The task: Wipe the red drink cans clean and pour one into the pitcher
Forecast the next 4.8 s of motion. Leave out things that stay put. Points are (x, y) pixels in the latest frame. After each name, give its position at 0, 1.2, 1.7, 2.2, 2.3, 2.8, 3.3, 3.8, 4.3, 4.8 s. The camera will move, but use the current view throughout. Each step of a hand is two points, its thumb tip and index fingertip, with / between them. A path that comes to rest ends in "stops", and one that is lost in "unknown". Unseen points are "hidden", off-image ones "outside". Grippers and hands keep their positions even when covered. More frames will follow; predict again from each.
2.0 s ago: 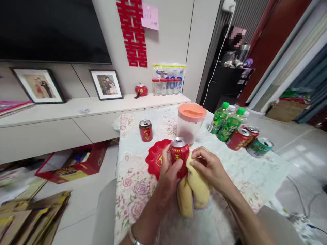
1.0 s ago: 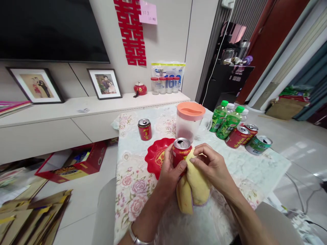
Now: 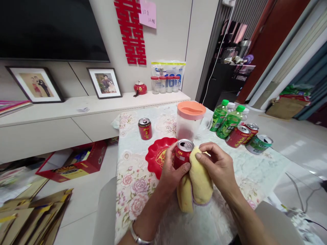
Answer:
red drink can: (183, 155) (181, 155) (179, 153) (174, 152) (177, 153) (182, 155) (182, 156) (175, 154) (180, 154) (180, 156)
left hand: (190, 162)/(179, 144) (187, 159)/(178, 142) (181, 155)/(176, 142) (179, 154)/(171, 141) (183, 156)/(175, 142) (190, 162)/(177, 144) (190, 163)/(177, 145) (183, 156)/(171, 143) (184, 156)/(177, 144) (187, 161)/(176, 143)
right hand: (196, 153)/(199, 153) (192, 156)/(196, 156) (188, 158)/(189, 159) (187, 163)/(188, 162) (188, 158)/(190, 158) (191, 158)/(190, 159) (194, 149)/(194, 150) (187, 153)/(187, 155) (192, 154)/(191, 155) (192, 150)/(190, 151)

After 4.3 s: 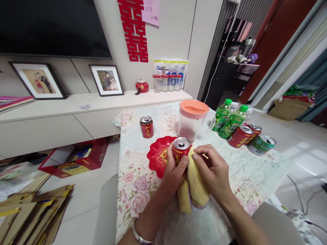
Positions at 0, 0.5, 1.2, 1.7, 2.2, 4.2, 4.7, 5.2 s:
red drink can: (181, 153) (182, 154) (179, 153) (179, 153) (175, 152) (180, 153) (180, 153) (174, 151)
left hand: (186, 156)/(178, 143) (189, 160)/(178, 142) (186, 155)/(176, 142) (183, 155)/(173, 142) (180, 152)/(169, 141) (187, 156)/(178, 142) (182, 154)/(174, 139) (176, 150)/(167, 138)
right hand: (195, 154)/(194, 154) (194, 149)/(192, 150) (191, 156)/(191, 151) (192, 151)/(192, 148) (187, 156)/(187, 155) (193, 154)/(193, 151) (192, 158)/(189, 158) (186, 161)/(185, 166)

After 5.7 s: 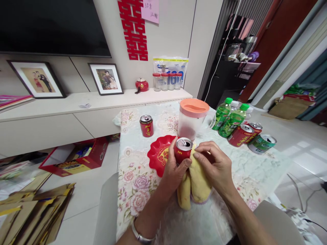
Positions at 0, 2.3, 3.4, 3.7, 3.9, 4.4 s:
red drink can: (182, 152) (211, 145) (252, 145) (260, 145) (265, 145) (265, 146)
yellow cloth: (194, 180) (201, 176) stops
left hand: (190, 156)/(178, 139) (198, 168)/(179, 143) (199, 171)/(198, 154) (199, 173)/(200, 156) (199, 173)/(201, 157) (199, 174)/(202, 159)
right hand: (195, 152)/(195, 153) (196, 153)/(213, 129) unknown

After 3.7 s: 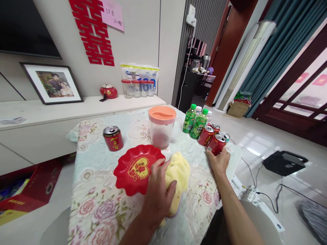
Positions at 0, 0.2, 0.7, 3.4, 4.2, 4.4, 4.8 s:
red drink can: (214, 144) (217, 143) (216, 143) (220, 143) stops
red drink can with black rim band: (113, 139) (113, 139) (113, 139) (135, 155) (134, 155) (134, 154) (130, 155)
left hand: (170, 180)/(170, 162) (171, 180)/(171, 163) (171, 181)/(173, 165) (142, 157)/(128, 149) (140, 156)/(126, 147) (139, 156)/(125, 147) (137, 156)/(121, 148)

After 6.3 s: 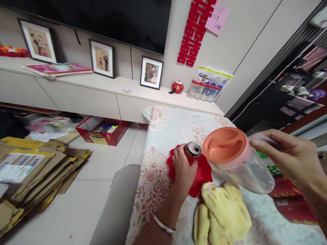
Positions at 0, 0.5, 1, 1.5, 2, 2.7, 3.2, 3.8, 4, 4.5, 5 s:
right hand: (251, 141)/(251, 142) (247, 139)/(248, 138) (241, 137)/(241, 138) (238, 137)/(239, 137) (235, 135)/(236, 136) (235, 136)/(236, 136) stops

